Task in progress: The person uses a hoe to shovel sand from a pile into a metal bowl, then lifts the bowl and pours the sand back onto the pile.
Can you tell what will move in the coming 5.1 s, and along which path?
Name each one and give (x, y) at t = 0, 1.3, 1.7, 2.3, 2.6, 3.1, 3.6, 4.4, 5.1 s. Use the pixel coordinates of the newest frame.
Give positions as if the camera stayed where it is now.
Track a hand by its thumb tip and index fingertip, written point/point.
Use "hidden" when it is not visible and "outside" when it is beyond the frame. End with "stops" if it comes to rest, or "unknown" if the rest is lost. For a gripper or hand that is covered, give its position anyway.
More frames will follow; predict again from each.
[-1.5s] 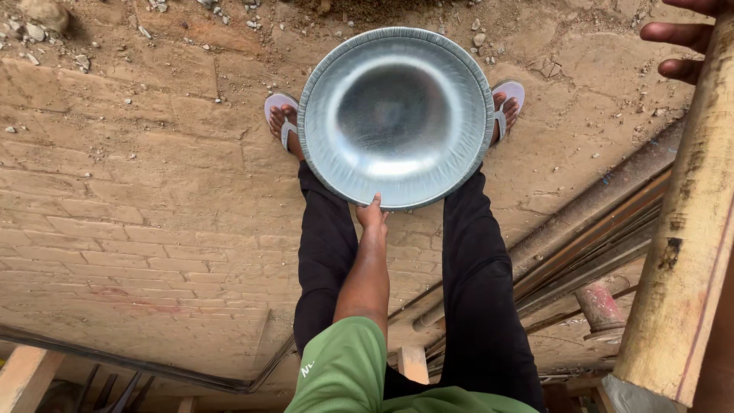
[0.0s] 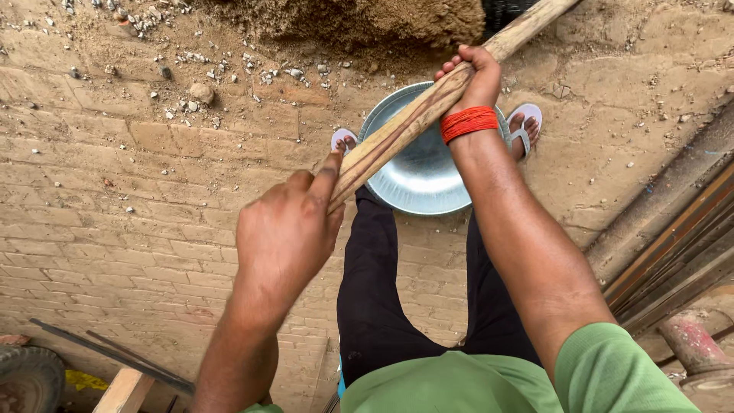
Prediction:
hoe with wooden handle: (442, 98) (528, 154) (507, 68) (447, 112) (451, 115) (510, 170) (458, 228) (463, 41) (493, 169)
left hand: (339, 205)/(330, 154) (365, 326)/(355, 309) (454, 182)/(434, 162) (414, 269)/(383, 234) (417, 277)/(385, 239) (360, 371)/(351, 335) (341, 390)/(336, 367) (402, 184)/(381, 151) (354, 384)/(342, 354)
right hand: (466, 49)/(468, 57) (460, 203)/(459, 203) unknown

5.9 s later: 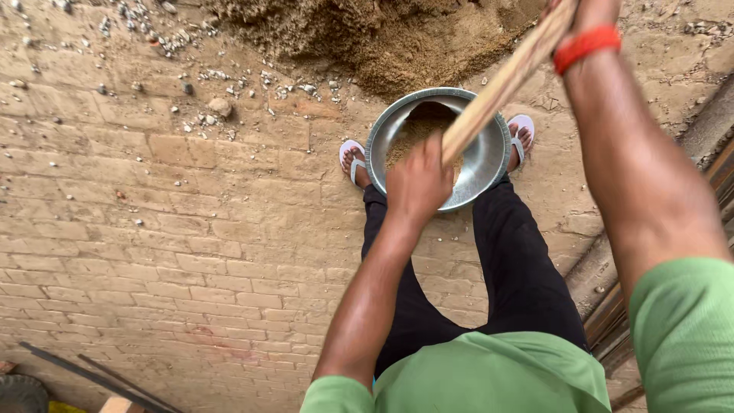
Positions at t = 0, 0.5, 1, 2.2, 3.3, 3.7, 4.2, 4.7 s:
hoe with wooden handle: (533, 52) (466, 74) (485, 188) (442, 60) (451, 34) (452, 23) (443, 60) (446, 109)
left hand: (448, 159)/(435, 132) (410, 194)/(392, 163) (346, 389)/(339, 363) (389, 166)/(375, 143) (388, 170)/(374, 140) (385, 165)/(371, 141) (388, 181)/(374, 155) (386, 270)/(368, 238)
right hand: outside (478, 17)/(477, 23) (420, 252)/(420, 252) outside/(454, 11) (454, 4)/(461, 5) (453, 2)/(452, 6) (449, 11)/(449, 13) (450, 84)/(452, 85)

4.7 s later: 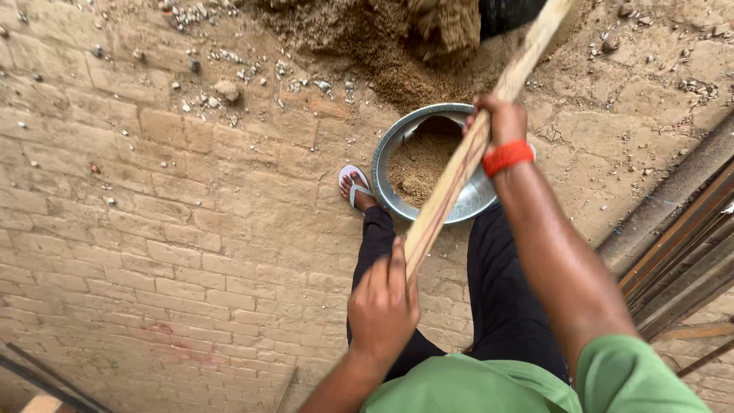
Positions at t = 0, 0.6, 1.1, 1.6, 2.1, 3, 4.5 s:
round metal bowl: (438, 164) (438, 164) (438, 164) (438, 164) (438, 164) (438, 164) (682, 317)
hoe with wooden handle: (487, 120) (479, 242) (494, 30) (456, 89) (470, 243) (490, 68) outside
left hand: (410, 277)/(397, 242) (347, 392)/(341, 371) (402, 162)/(388, 144) (381, 236)/(365, 213) (343, 401)/(331, 379) (465, 146)/(451, 105) (709, 215)/(644, 223)
right hand: (484, 99)/(485, 101) (430, 274)/(432, 271) outside (456, 52)/(456, 56) (426, 269)/(427, 270) (531, 90)/(520, 84) outside

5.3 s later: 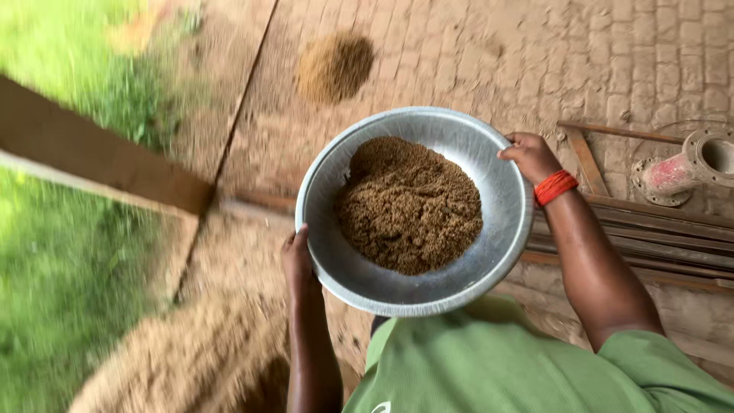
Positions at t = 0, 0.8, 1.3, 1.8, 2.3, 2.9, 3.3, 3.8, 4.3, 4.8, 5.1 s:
round metal bowl: (414, 211) (401, 18) (380, 8) outside outside outside outside outside outside outside outside
left hand: (304, 222)/(311, 222) (312, 51)/(319, 60) (320, 52)/(326, 58) (298, 37)/(305, 45) (303, 32)/(308, 34) (308, 21)/(316, 24) (310, 20)/(315, 25) (308, 15)/(315, 17) (308, 13)/(313, 14) (318, 8)/(323, 18) (326, 26)/(333, 31)
right hand: (501, 152)/(498, 145) outside outside outside outside outside outside outside outside outside outside

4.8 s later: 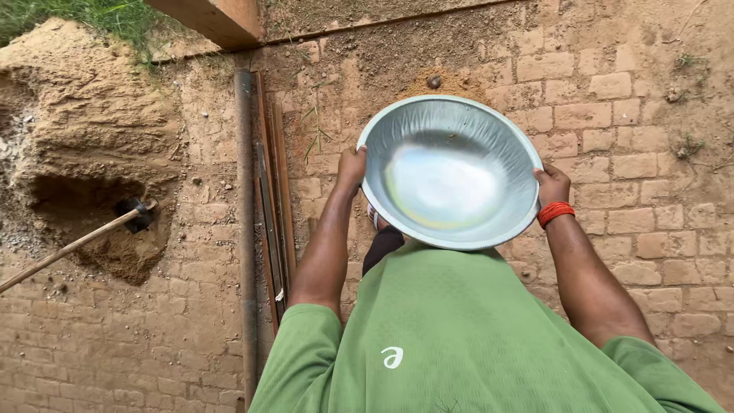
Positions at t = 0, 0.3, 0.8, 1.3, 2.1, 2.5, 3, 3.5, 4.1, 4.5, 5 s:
round metal bowl: (450, 172) (426, 189) (310, 219) (218, 319) (145, 294) (144, 254) (91, 242) (15, 323) outside outside outside
left hand: (365, 151)/(362, 157) (344, 169)/(349, 176) (263, 268)/(261, 261) (211, 393)/(204, 391) (129, 361)/(124, 361) (131, 354)/(145, 349) (156, 366)/(162, 369) (25, 369)/(44, 360) (9, 379)/(19, 374) outside/(10, 383) outside
right hand: (529, 165)/(528, 161) (500, 171)/(502, 176) (367, 171)/(367, 164) (243, 245)/(236, 234) (203, 250)/(216, 247) (182, 233)/(189, 230) (120, 247)/(130, 244) (47, 303)/(56, 300) outside (7, 300)/(21, 296) (30, 319)/(40, 312)

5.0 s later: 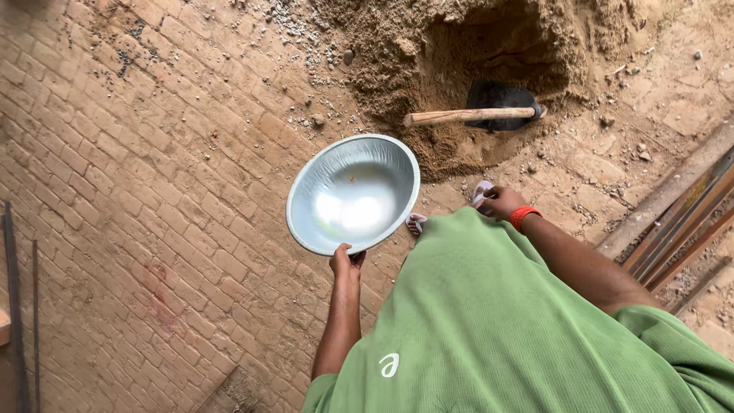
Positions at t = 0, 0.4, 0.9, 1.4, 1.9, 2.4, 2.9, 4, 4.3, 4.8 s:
round metal bowl: (353, 195) (344, 195) (311, 204) (288, 221) (314, 209) (379, 197) (427, 180) (486, 129) stops
hoe with wooden handle: (476, 115) (476, 115) (483, 123) (501, 126) (559, 153) (555, 195) (539, 199) (534, 218) (544, 204) (565, 224)
left hand: (348, 243)/(350, 244) (332, 244)/(333, 244) (286, 240)/(290, 242) (267, 255)/(270, 257) (300, 248)/(304, 251) (360, 229)/(361, 230) (403, 197)/(399, 198) (360, 258)/(354, 254) (372, 290)/(367, 286) (368, 336)/(364, 332)
right hand: (483, 199)/(483, 194) (451, 175)/(451, 167) (408, 119)/(427, 127) (449, 122)/(446, 127) (559, 189)/(564, 196) (582, 223)/(589, 217) (543, 229)/(550, 230) (537, 282)/(547, 269) (553, 261)/(557, 263) (599, 289)/(602, 277)

